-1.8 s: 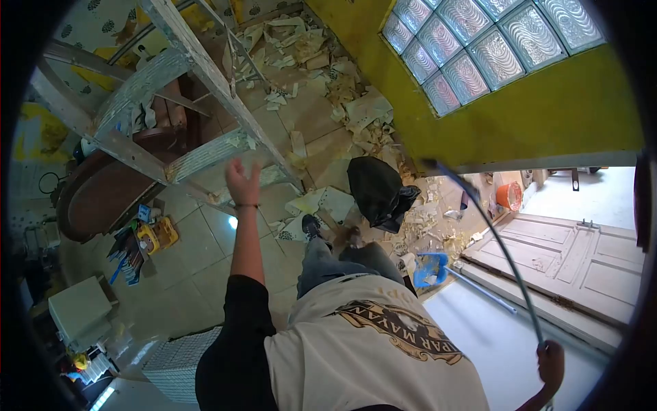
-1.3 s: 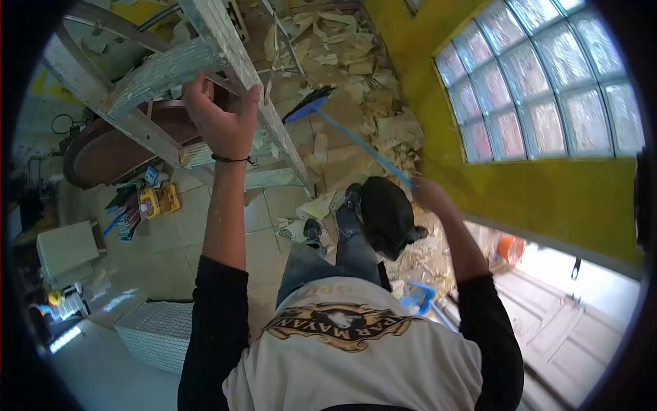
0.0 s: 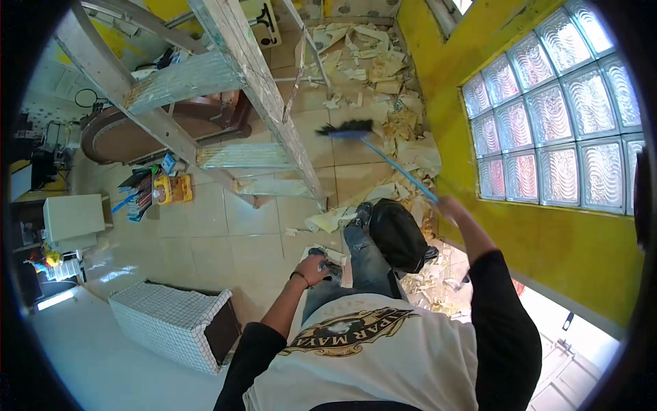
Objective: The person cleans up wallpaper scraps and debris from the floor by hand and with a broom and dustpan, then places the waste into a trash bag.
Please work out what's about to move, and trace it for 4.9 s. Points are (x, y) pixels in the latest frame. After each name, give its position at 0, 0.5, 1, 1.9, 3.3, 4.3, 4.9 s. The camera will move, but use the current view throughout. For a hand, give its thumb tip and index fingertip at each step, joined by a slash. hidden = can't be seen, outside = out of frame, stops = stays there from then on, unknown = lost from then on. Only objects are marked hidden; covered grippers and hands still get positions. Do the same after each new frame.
blue broom: (388, 160) (397, 148) (418, 100) (358, 46) (402, 62) (424, 67) (414, 55)
metal stepladder: (210, 113) (210, 113) (178, 50) (177, 112) (202, 95) (226, 64) (212, 67)
left hand: (329, 271)/(325, 260) (348, 162)/(338, 153) outside outside/(201, 1) outside outside (340, 17)/(324, 8)
right hand: (437, 204)/(439, 207) (454, 218)/(454, 218) (476, 166)/(477, 168) (406, 67)/(404, 68) (455, 91)/(454, 99) (455, 107)/(453, 114) (433, 93)/(436, 99)

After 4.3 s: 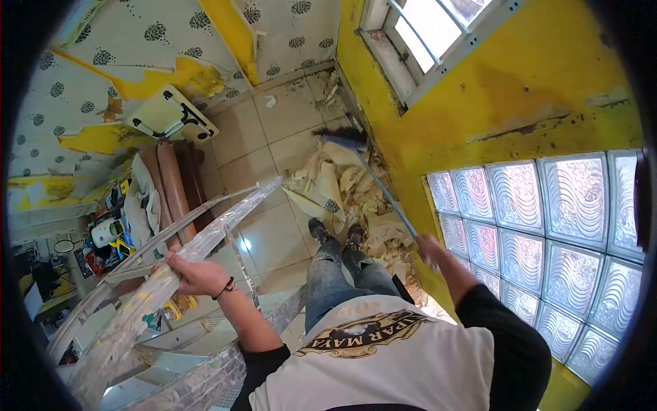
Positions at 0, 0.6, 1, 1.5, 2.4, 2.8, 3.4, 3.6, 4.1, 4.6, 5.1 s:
blue broom: (378, 183) (356, 158) (387, 230) (320, 140) (371, 231) (372, 235) (379, 257) (370, 228) (379, 283) (410, 367) (395, 395)
left hand: (167, 257)/(165, 255) (258, 262)/(236, 260) (326, 236)/(319, 222) (325, 197)/(318, 191) (327, 193)/(321, 188) (336, 227)/(329, 222) (330, 260)/(325, 254) (342, 253)/(338, 248) (334, 246)/(333, 245) (361, 259)/(360, 257) (382, 318)/(380, 314)
right hand: (415, 238)/(415, 243) (391, 212)/(396, 212) (437, 297)/(433, 301) (374, 182)/(374, 183) (407, 293)/(403, 300) (413, 324)/(407, 331) (433, 345)/(431, 348) (420, 309)/(416, 311) (443, 388)/(438, 390) outside outside

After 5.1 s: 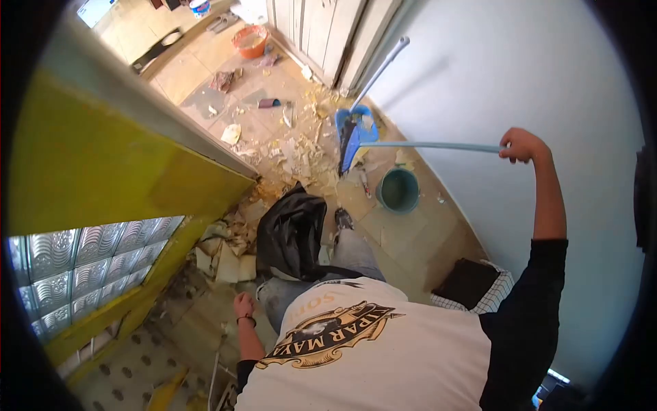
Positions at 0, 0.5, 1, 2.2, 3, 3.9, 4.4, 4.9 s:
blue broom: (416, 145) (412, 128) (423, 123) stops
black trash bag: (292, 234) (292, 234) (302, 243) (301, 129) (301, 147) (289, 159) stops
bundle of crumpled wallpaper strips: (226, 255) (226, 255) (226, 255) (226, 255) (226, 255) (226, 255) (237, 249) (258, 238)
left hand: (244, 293)/(244, 292) (293, 310)/(285, 310) (320, 267)/(299, 268) (222, 167)/(229, 155) (261, 160)/(272, 151) (237, 262)/(221, 277) (224, 249)/(223, 247) (253, 258)/(259, 252)
right hand: (505, 157)/(507, 156) (478, 88)/(477, 88) (386, 163)/(389, 155) (352, 56)/(338, 61) (311, 167)/(308, 169) (263, 238)/(261, 219) (229, 245)/(232, 241) (265, 251)/(261, 242)

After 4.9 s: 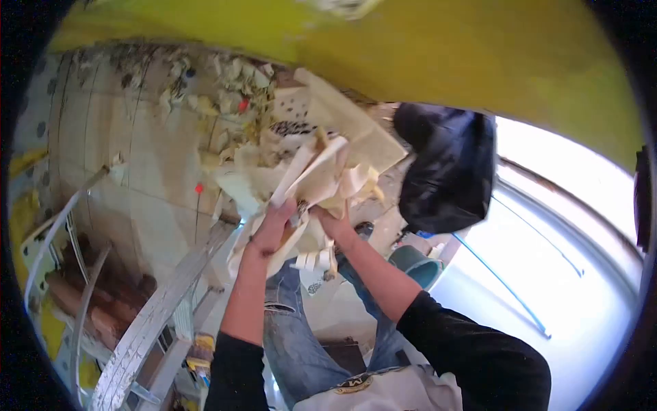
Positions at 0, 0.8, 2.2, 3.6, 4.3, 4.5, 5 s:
black trash bag: (448, 166) (448, 166) (443, 163) (435, 169) (434, 199) (431, 187) (492, 173)
bundle of crumpled wallpaper strips: (318, 175) (475, 254) (458, 207) (422, 222) (450, 209) (482, 197) (538, 200)
left hand: (288, 199)/(295, 194) (455, 201)/(437, 190) (457, 192)/(448, 183) (412, 224)/(415, 207) (490, 242)/(489, 237) (494, 214)/(489, 213) (576, 183)/(571, 174)
right hand: (309, 207)/(317, 186) (466, 308)/(471, 289) (461, 234)/(470, 218) (433, 207)/(434, 193) (428, 199)/(423, 187) (488, 221)/(491, 215) (556, 209)/(555, 201)

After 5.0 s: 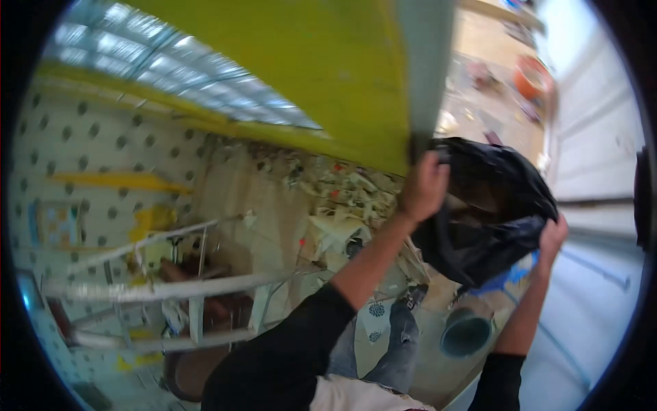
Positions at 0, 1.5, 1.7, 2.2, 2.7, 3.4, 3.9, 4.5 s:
black trash bag: (483, 209) (469, 231) stops
bundle of wallpaper sheets and scraps: (341, 216) (341, 216) (341, 216) (341, 216) (354, 212) (354, 218) (354, 218) (360, 216)
left hand: (442, 167)/(437, 163) (320, 292)/(315, 283) (313, 253)/(301, 254) (302, 175)/(285, 169) (348, 203)/(348, 191) (360, 193)/(362, 186) (332, 220)/(318, 213) (347, 215)/(359, 212)
right hand: (551, 218)/(551, 211) (381, 282)/(399, 280) (373, 252)/(389, 240) (372, 195)/(385, 182) (373, 208)/(380, 198) (361, 192)/(362, 185) (368, 207)/(382, 201) (352, 227)/(359, 220)

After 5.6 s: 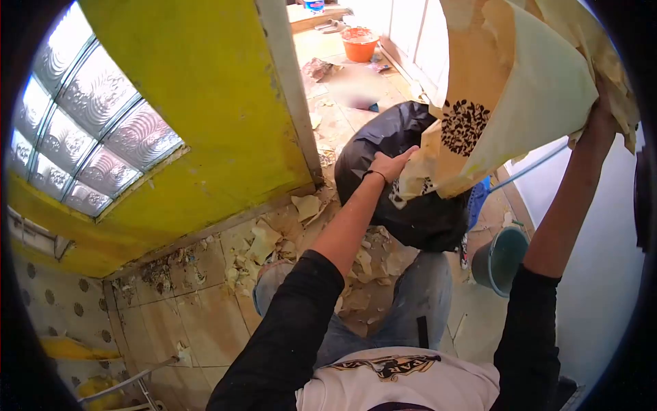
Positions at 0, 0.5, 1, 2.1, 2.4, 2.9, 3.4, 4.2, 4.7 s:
blue broom: (524, 171) (524, 171) (524, 171) (524, 171) (524, 171) (524, 171) (485, 199) (471, 201) (525, 227)
black trash bag: (400, 180) (402, 172) (390, 203) (386, 156) (394, 160) stops
bundle of wallpaper sheets and scraps: (518, 87) (569, 111) (421, 116) (382, 201) stops
wallpaper piece with black floral print: hidden hidden hidden (482, 204) (451, 193) (417, 242) (426, 157) (405, 166) (404, 169)
left hand: (414, 151)/(379, 156) (421, 166)/(397, 161) (361, 73)/(376, 78) (396, 118)/(370, 80) (365, 234)/(330, 216) (413, 253)/(400, 246) (394, 175)/(404, 168) (388, 169)/(368, 159) (420, 272)/(426, 265)

